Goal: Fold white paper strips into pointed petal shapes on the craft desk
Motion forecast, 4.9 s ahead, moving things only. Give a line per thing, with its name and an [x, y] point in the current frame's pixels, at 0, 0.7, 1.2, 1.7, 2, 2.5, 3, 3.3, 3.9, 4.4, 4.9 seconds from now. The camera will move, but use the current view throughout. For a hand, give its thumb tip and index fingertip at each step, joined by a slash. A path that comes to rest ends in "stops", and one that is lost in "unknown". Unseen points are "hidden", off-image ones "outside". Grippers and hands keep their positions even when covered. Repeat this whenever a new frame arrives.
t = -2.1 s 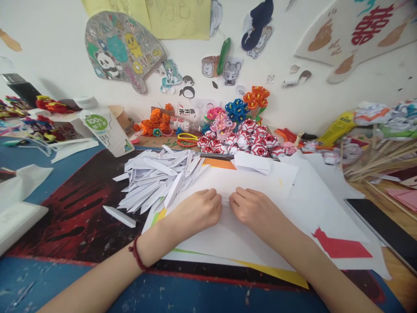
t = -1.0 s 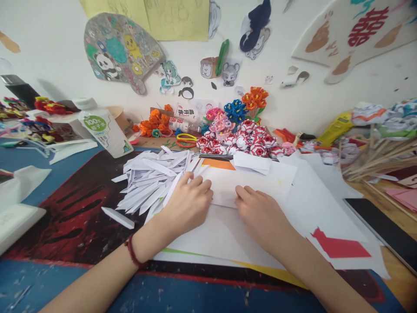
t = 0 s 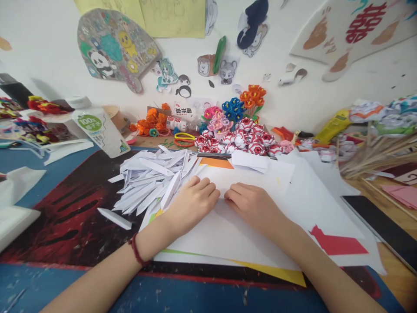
small rectangular white paper strip: [250, 160] [250, 160] [250, 160] [250, 160] [250, 160] [250, 160] [248, 159] [247, 158] [252, 155] [228, 199] [225, 199]
left hand: [216, 197]/[211, 202] [210, 199]/[205, 204] [212, 202]/[207, 206] [216, 199]/[211, 204] [212, 192]/[205, 195] [213, 194]/[205, 198] [172, 161]/[173, 160] [180, 168]/[190, 157] [187, 174]/[194, 173] [207, 191]/[229, 176] [218, 204]/[224, 188]
right hand: [229, 198]/[232, 205] [234, 199]/[236, 207] [228, 198]/[231, 206] [231, 197]/[232, 204] [238, 190]/[238, 196] [234, 190]/[233, 193] [255, 169]/[253, 163] [255, 166]/[254, 164] [266, 159]/[261, 162] [228, 187]/[233, 200] [228, 193]/[225, 196]

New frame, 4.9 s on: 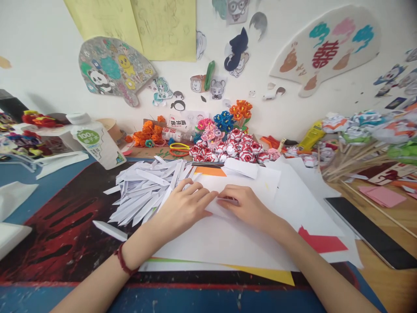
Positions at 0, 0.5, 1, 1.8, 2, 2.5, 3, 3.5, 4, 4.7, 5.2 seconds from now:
small rectangular white paper strip: [218, 205] [213, 205] [210, 210] [211, 212] [210, 212] [209, 214] [210, 219] [209, 221] [211, 227] [210, 231] [217, 216]
left hand: [211, 211]/[217, 195] [215, 202]/[207, 198] [215, 197]/[209, 207] [216, 200]/[203, 213] [217, 201]/[203, 213] [216, 203]/[202, 214] [215, 198]/[204, 213] [216, 200]/[204, 215] [214, 196]/[211, 205] [215, 198]/[211, 212] [218, 202]/[212, 215]
right hand: [221, 200]/[218, 203] [218, 202]/[220, 208] [217, 202]/[220, 217] [218, 199]/[221, 206] [218, 199]/[220, 205] [219, 199]/[220, 209] [220, 199]/[220, 211] [220, 200]/[222, 212] [219, 207]/[225, 218] [218, 205]/[224, 217] [225, 193]/[230, 206]

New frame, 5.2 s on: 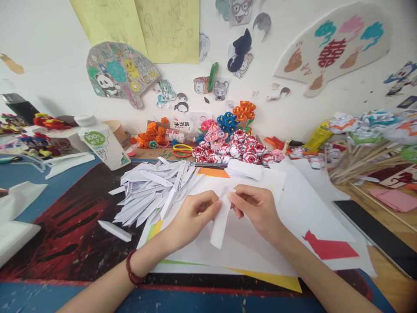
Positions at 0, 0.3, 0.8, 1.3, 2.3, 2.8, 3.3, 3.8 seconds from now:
small rectangular white paper strip: [222, 218] [230, 203] [235, 192] [221, 217] [240, 188] [230, 193] [234, 224] [218, 189]
left hand: [222, 203]/[216, 216] [224, 206]/[218, 220] [221, 205]/[218, 218] [219, 201]/[218, 214] [217, 208]/[215, 220] [215, 196]/[212, 207] [221, 206]/[217, 217] [199, 181]/[194, 192]
right hand: [229, 194]/[234, 208] [241, 185]/[243, 199] [247, 178]/[248, 190] [227, 196]/[232, 207] [249, 173]/[250, 184] [239, 184]/[240, 193] [224, 212]/[224, 218] [238, 195]/[240, 202]

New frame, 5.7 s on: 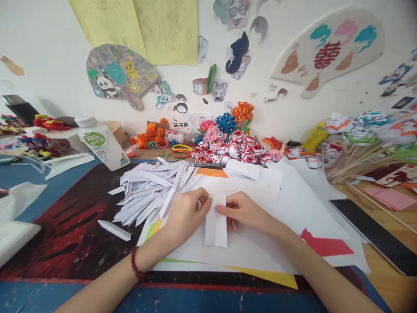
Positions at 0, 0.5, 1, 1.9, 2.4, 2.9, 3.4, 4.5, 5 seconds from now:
left hand: [209, 200]/[207, 206] [208, 203]/[207, 208] [209, 207]/[211, 206] [208, 208]/[210, 207] [207, 210]/[209, 210] [206, 210]/[210, 208] [208, 208]/[209, 209] [201, 214]/[201, 218] [204, 216]/[203, 222]
right hand: [215, 209]/[223, 221] [218, 211]/[231, 218] [220, 210]/[221, 208] [223, 207]/[220, 207] [222, 208]/[221, 203] [223, 208]/[218, 203] [222, 208]/[218, 204] [222, 209]/[218, 204] [224, 204]/[229, 202]

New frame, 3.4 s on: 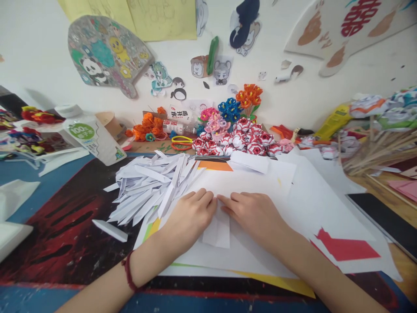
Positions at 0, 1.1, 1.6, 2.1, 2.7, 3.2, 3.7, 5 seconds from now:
left hand: [211, 207]/[212, 207] [203, 213]/[203, 217] [207, 215]/[205, 221] [205, 210]/[209, 210] [216, 208]/[214, 203] [214, 204]/[214, 206] [211, 206]/[212, 204] [210, 207]/[213, 204]
right hand: [227, 205]/[222, 201] [227, 207]/[222, 201] [228, 201]/[234, 199] [229, 202]/[231, 197] [228, 200]/[223, 201] stops

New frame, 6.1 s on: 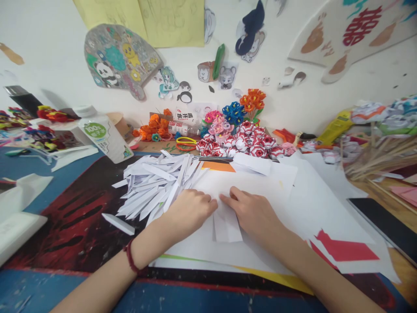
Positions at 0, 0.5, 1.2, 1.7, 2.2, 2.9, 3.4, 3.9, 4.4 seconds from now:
left hand: [208, 207]/[208, 212] [216, 204]/[214, 200] [212, 206]/[218, 201] [213, 207]/[216, 202] stops
right hand: [234, 204]/[223, 201] [230, 202]/[223, 200] [231, 199]/[234, 200] [230, 199]/[226, 202] [231, 199]/[224, 205] [232, 200]/[222, 204] [232, 199]/[223, 200] [232, 201]/[223, 204] [230, 202]/[224, 204]

